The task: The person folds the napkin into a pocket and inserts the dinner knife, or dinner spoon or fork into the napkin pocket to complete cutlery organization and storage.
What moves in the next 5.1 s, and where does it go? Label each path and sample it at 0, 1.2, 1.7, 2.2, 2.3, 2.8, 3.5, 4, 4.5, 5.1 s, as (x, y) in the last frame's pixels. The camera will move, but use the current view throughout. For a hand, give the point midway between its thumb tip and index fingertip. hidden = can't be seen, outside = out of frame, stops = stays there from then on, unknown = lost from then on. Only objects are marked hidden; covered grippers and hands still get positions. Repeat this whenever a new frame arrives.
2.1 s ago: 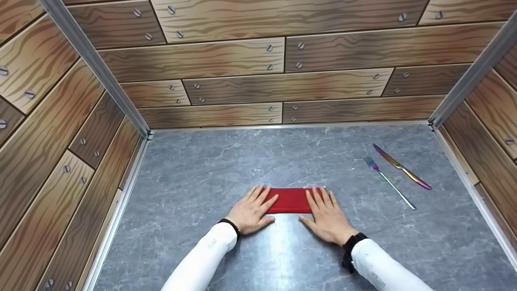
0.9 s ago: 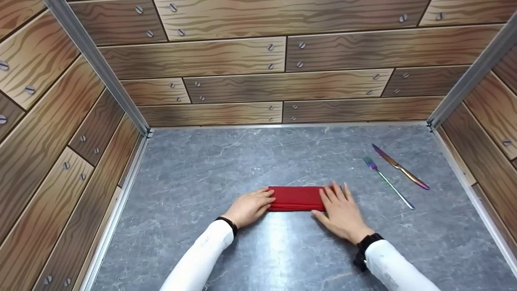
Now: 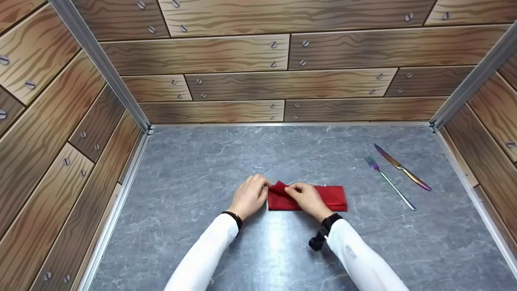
right hand: (293, 192) (294, 189) (291, 194) (292, 199) (292, 200) (290, 204) (287, 207) (286, 208) (287, 207) (287, 202)

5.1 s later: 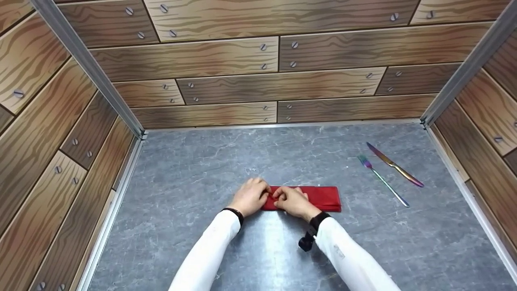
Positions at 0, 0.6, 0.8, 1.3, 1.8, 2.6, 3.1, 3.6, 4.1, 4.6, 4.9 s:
red cloth napkin: (301, 198) (296, 198) (298, 198) (298, 198) (298, 199) (293, 198) (293, 198) (294, 198) (295, 199) (292, 183) (289, 193)
left hand: (276, 196) (289, 192) (292, 193) (291, 192) (290, 193) (283, 193) (268, 187) (266, 194) (267, 195) (265, 189) (264, 204)
right hand: (282, 203) (312, 191) (316, 197) unknown

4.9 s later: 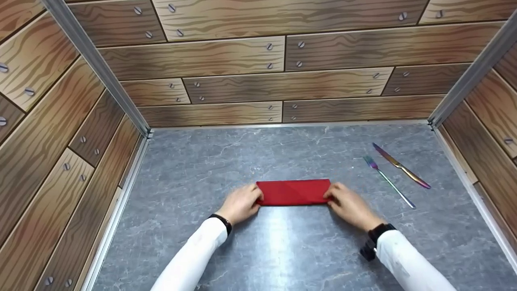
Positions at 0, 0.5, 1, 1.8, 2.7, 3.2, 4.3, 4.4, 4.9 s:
left hand: (268, 203) (287, 192) (286, 192) (283, 194) (274, 215) (293, 237) (302, 228) stops
right hand: (331, 201) (320, 188) (318, 192) (321, 196) (327, 198) (314, 184) (306, 177) (306, 177) (352, 173)

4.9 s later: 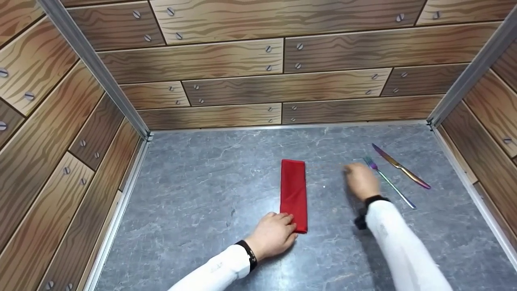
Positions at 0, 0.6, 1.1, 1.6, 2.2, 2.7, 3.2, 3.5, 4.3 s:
iridescent metal fork: (389, 183) (389, 182) (385, 182) (363, 172) (314, 166) (306, 173) (301, 175) (302, 166) (289, 174)
left hand: (303, 230) (304, 229) (305, 227) (306, 211) (312, 199) (313, 208) (310, 214) (306, 230) (306, 244)
right hand: (352, 173) (389, 187) (390, 185) (368, 175) (320, 169) (311, 172) (308, 168) (309, 159) (297, 169)

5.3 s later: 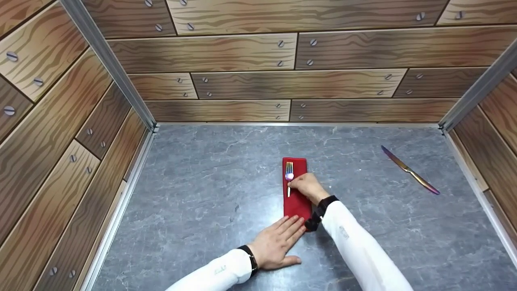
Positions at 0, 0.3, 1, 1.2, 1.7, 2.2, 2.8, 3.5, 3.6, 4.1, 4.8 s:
iridescent dinner knife: (410, 171) (410, 171) (410, 171) (410, 171) (410, 171) (410, 171) (405, 172) (359, 184) (355, 187) (346, 195) (353, 189)
right hand: (296, 190) (296, 190) (297, 189) (301, 186) (362, 173) (414, 184) (413, 187) (375, 203) (370, 208) (357, 206) (359, 194)

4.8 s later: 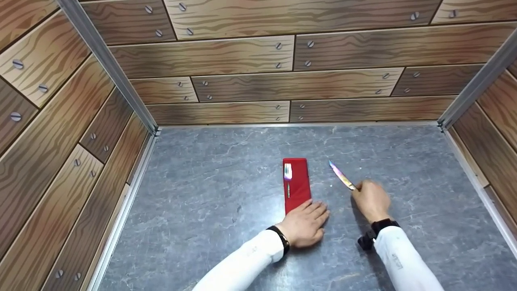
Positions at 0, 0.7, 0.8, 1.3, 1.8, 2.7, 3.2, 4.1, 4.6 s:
iridescent dinner knife: (353, 188) (349, 193) (349, 192) (351, 189) (332, 170) (318, 174) (321, 157) (298, 167) (298, 185)
right hand: (360, 192) (359, 200) (360, 199) (357, 193) (336, 180) (323, 178) (325, 162) (305, 174) (306, 188)

